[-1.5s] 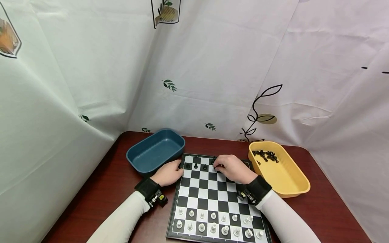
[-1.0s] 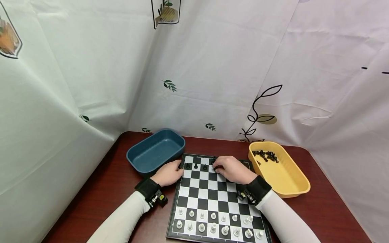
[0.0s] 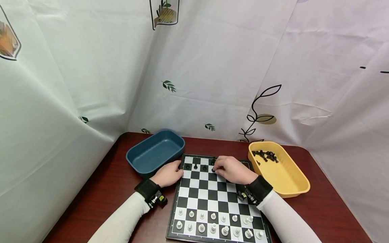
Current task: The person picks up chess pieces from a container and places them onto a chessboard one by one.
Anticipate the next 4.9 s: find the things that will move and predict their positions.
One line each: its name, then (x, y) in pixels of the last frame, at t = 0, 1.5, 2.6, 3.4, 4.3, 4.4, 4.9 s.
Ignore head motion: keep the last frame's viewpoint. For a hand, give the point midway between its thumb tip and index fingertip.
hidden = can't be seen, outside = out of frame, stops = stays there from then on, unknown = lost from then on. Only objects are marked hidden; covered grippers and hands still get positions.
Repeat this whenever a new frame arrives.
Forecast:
right hand: (215, 173) (214, 174) (240, 155) (263, 147) (263, 156) (263, 158) (264, 160)

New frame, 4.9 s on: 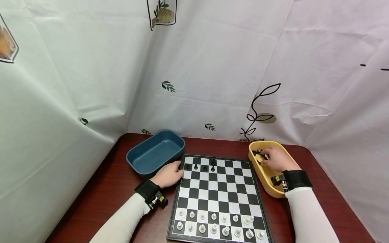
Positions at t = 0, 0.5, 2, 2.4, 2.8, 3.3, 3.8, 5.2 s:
black chess bishop: (266, 157) (267, 159) (267, 156) (267, 155) (267, 154) (268, 153) (268, 151) (267, 145)
right hand: (265, 160) (267, 164) (268, 161) (266, 158) (265, 156) (265, 155) (267, 153) (264, 147)

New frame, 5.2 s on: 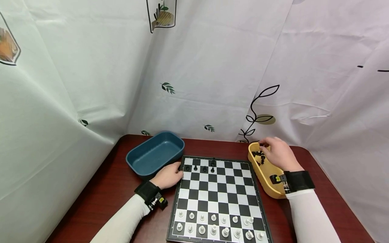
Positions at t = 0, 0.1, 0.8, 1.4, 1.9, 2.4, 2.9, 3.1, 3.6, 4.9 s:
black chess bishop: (266, 146) (264, 146) (248, 147) (221, 150) (210, 155) (205, 159) (205, 159) stops
right hand: (263, 147) (261, 147) (245, 148) (221, 152) (210, 157) (206, 160) (205, 160) (205, 160) (204, 162) (240, 148)

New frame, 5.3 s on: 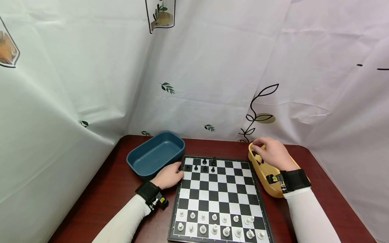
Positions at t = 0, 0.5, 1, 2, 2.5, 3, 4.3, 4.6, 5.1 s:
black chess pawn: (258, 163) (258, 163) (258, 163) (260, 161) (259, 160) (259, 159) (252, 151) (246, 153) (233, 158)
right hand: (256, 147) (265, 149) (262, 156) (259, 164) (259, 164) (258, 162) (254, 153) (248, 154) (235, 160)

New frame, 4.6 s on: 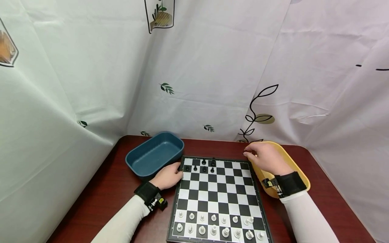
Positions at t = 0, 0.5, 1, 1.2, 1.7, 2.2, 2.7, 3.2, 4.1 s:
black chess pawn: (246, 153) (232, 159) (224, 163) (223, 165) (222, 168) stops
right hand: (247, 154) (234, 160) (227, 164) (225, 166) (223, 169) (222, 171) (223, 169) (233, 159) (258, 150)

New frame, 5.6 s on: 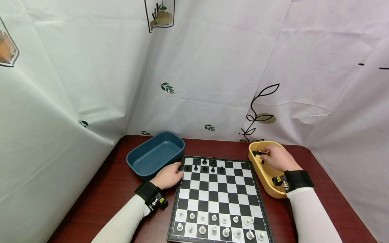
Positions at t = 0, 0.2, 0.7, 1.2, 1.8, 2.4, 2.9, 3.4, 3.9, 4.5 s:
black chess piece: (263, 161) (263, 161) (264, 159) (265, 161) (265, 162) (265, 159) (266, 160) (266, 158) (268, 150) (263, 147)
right hand: (263, 156) (263, 157) (263, 161) (264, 165) (264, 167) (263, 164) (262, 159) (265, 158) (265, 151) (260, 148)

